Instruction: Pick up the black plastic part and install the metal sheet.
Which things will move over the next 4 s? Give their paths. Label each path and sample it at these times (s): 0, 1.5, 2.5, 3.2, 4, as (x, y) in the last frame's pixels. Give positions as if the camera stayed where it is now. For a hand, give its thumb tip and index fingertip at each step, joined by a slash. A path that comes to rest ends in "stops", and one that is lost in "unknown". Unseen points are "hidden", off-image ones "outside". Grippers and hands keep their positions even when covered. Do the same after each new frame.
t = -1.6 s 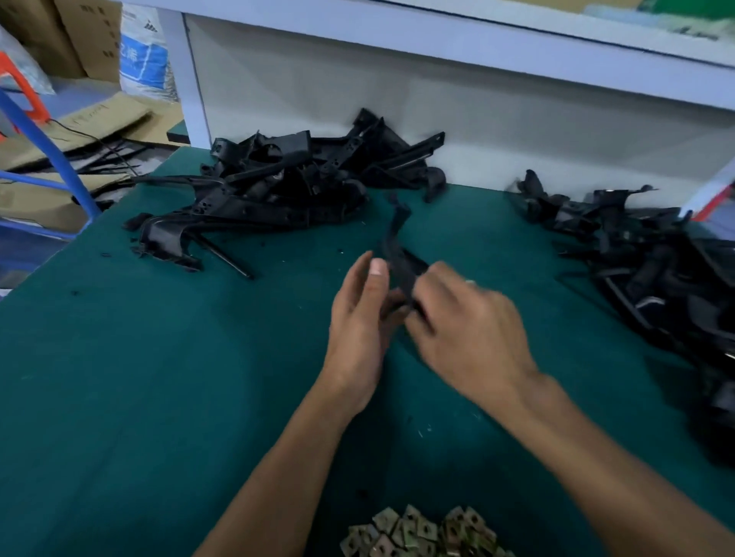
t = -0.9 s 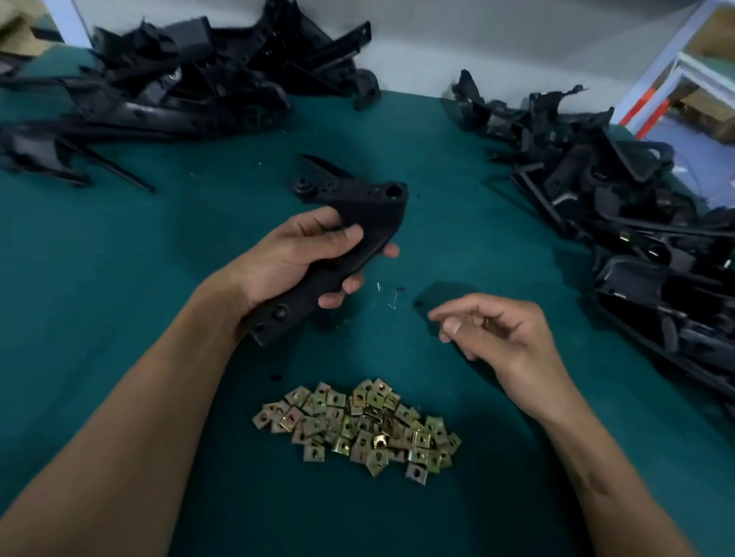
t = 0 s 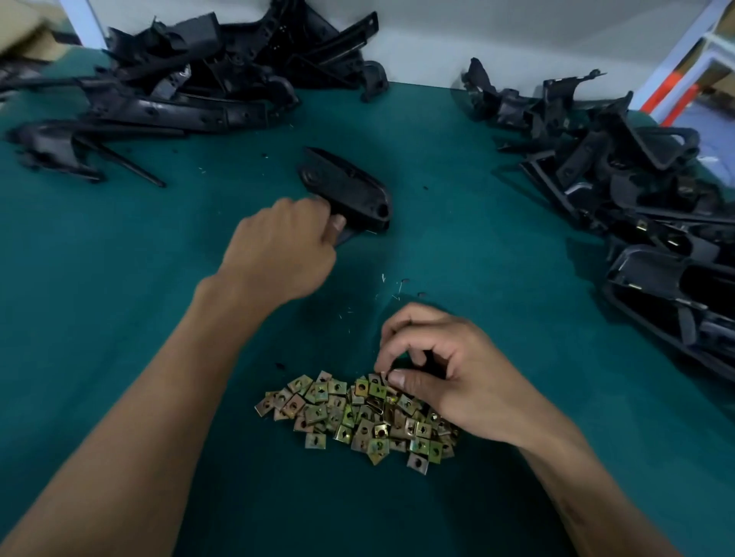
curved black plastic bracket: (342, 204) (356, 213) (350, 215) (351, 217) (350, 222)
small brass metal clip: (382, 378) (403, 225) (394, 217) (394, 229) (387, 246)
left hand: (335, 216)/(311, 236) (379, 230)/(337, 246) (378, 229)/(335, 240) (378, 233)/(335, 245) (378, 237)/(342, 242)
right hand: (387, 378)/(384, 376) (406, 220)/(408, 221) (395, 220)/(403, 221) (402, 230)/(414, 240) (400, 233)/(411, 246)

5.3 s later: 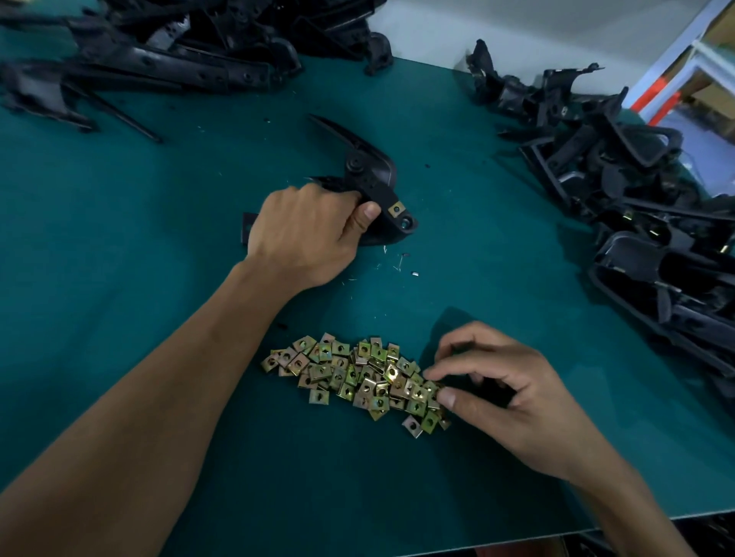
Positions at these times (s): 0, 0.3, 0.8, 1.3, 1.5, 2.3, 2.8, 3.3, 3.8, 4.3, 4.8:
curved black plastic bracket: (361, 189) (361, 187) (363, 185) (363, 181) (367, 186) (366, 188) (367, 187) (364, 188) (356, 182) (359, 183) (345, 174)
small brass metal clip: (396, 210) (397, 207) (397, 206) (397, 210) (399, 217) (399, 218) (400, 216) (397, 220) (391, 210) (385, 200) (379, 191)
small greenish brass metal clip: (432, 388) (435, 389) (453, 315) (432, 170) (426, 171) (403, 173) (388, 175) (385, 181) (365, 193) (380, 271) (380, 272)
left hand: (374, 199)/(337, 223) (373, 199)/(335, 223) (376, 198)/(339, 222) (369, 192)/(338, 221) (371, 195)/(341, 223) (375, 194)/(342, 219) (375, 193)/(341, 220) (375, 194)/(339, 221) (366, 194)/(331, 223) (369, 191)/(337, 219) (352, 174)/(322, 214)
right hand: (440, 394)/(426, 375) (439, 388)/(442, 389) (459, 319)/(451, 298) (430, 175)/(437, 168) (395, 177)/(395, 171) (395, 175)/(392, 167) (391, 179)/(395, 177) (389, 182)/(397, 173) (377, 178)/(370, 195) (387, 215)/(380, 188) (372, 274)/(375, 271)

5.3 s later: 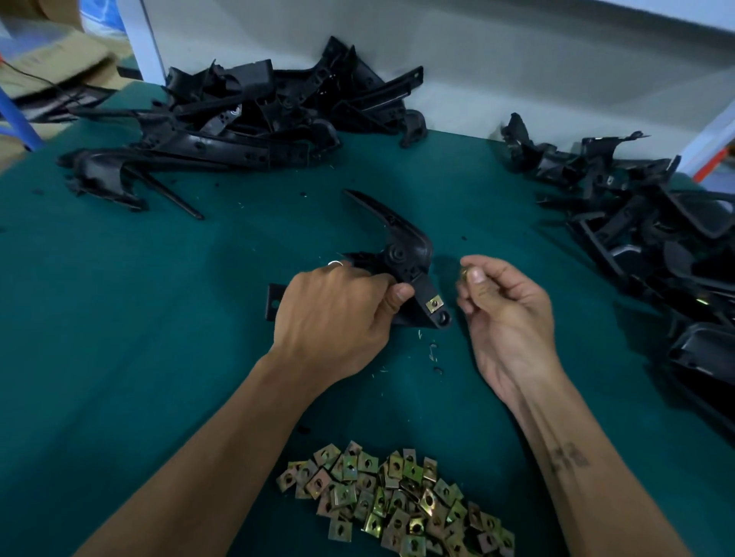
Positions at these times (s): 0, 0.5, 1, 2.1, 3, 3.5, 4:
curved black plastic bracket: (396, 266) (402, 272) (404, 273) (404, 275) (403, 277) stops
small brass metal clip: (434, 303) (440, 311) (440, 313) (441, 319) stops
small greenish brass metal clip: (464, 273) (442, 269) (445, 267) (437, 265) (428, 273) stops
left hand: (407, 276)/(368, 308) (417, 283)/(374, 313) (416, 285)/(377, 314) stops
right hand: (465, 273)/(459, 266) (443, 272)/(438, 266) (444, 274)/(446, 263) (436, 277)/(443, 257) (428, 278)/(438, 278) stops

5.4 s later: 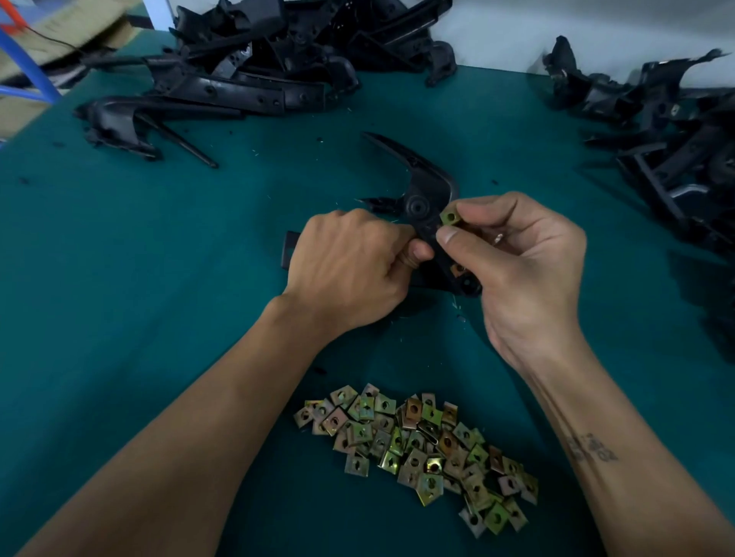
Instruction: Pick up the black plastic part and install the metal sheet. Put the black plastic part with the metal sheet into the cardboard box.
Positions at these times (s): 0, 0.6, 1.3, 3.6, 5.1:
curved black plastic bracket: (416, 221) (422, 220) (422, 222) outside hidden
left hand: (437, 236)/(391, 261) (440, 232)/(389, 267) (441, 236)/(393, 259) outside (288, 121)/(397, 165)
right hand: (440, 232)/(462, 215) (454, 220)/(469, 217) (450, 226)/(465, 224) outside (455, 202)/(451, 166)

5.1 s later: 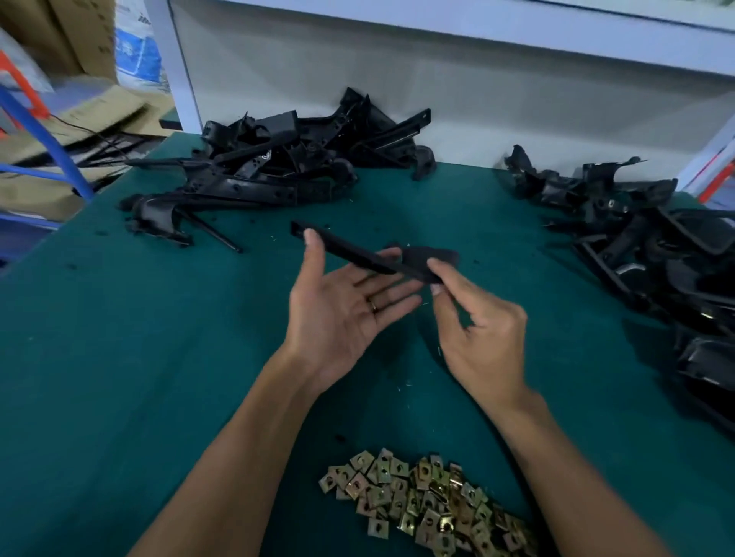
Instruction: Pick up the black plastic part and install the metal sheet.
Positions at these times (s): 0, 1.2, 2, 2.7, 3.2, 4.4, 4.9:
angled black plastic bracket: (385, 260) (399, 273) (409, 306) (396, 289) (400, 291) stops
small brass metal clip: hidden hidden hidden (490, 391) (456, 293) (441, 302) (445, 291)
left hand: (318, 231)/(399, 257) (411, 268)/(388, 300) (436, 310)/(409, 310) (413, 284)/(384, 306) (416, 292)/(384, 310) (416, 292)/(385, 301) (417, 291)/(383, 304)
right hand: (447, 287)/(442, 260) (412, 325)/(394, 313) (460, 468)/(441, 449) (484, 395)/(497, 400) (455, 299)/(461, 290) (441, 301)/(434, 288) (448, 295)/(452, 288)

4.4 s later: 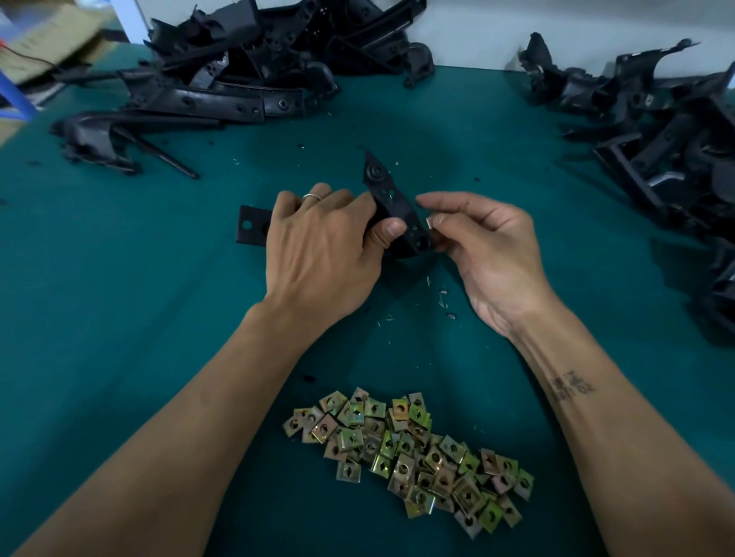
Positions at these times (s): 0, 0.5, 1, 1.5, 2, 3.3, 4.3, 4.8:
angled black plastic bracket: (384, 214) (383, 212) (382, 210) (378, 209) (379, 213) (385, 211) (363, 211) (393, 217)
left hand: (398, 210)/(364, 226) (398, 209)/(362, 229) (396, 208)/(361, 225) (393, 205)/(357, 224) (394, 210)/(356, 229) (401, 209)/(367, 222) (387, 211)/(344, 232) (408, 214)/(367, 224)
right hand: (431, 222)/(422, 206) (439, 214)/(442, 204) (426, 217)/(435, 213) (422, 220)/(432, 218) (418, 230)/(434, 226) (434, 218)/(436, 211) (502, 215)/(502, 210) (434, 225)/(424, 228)

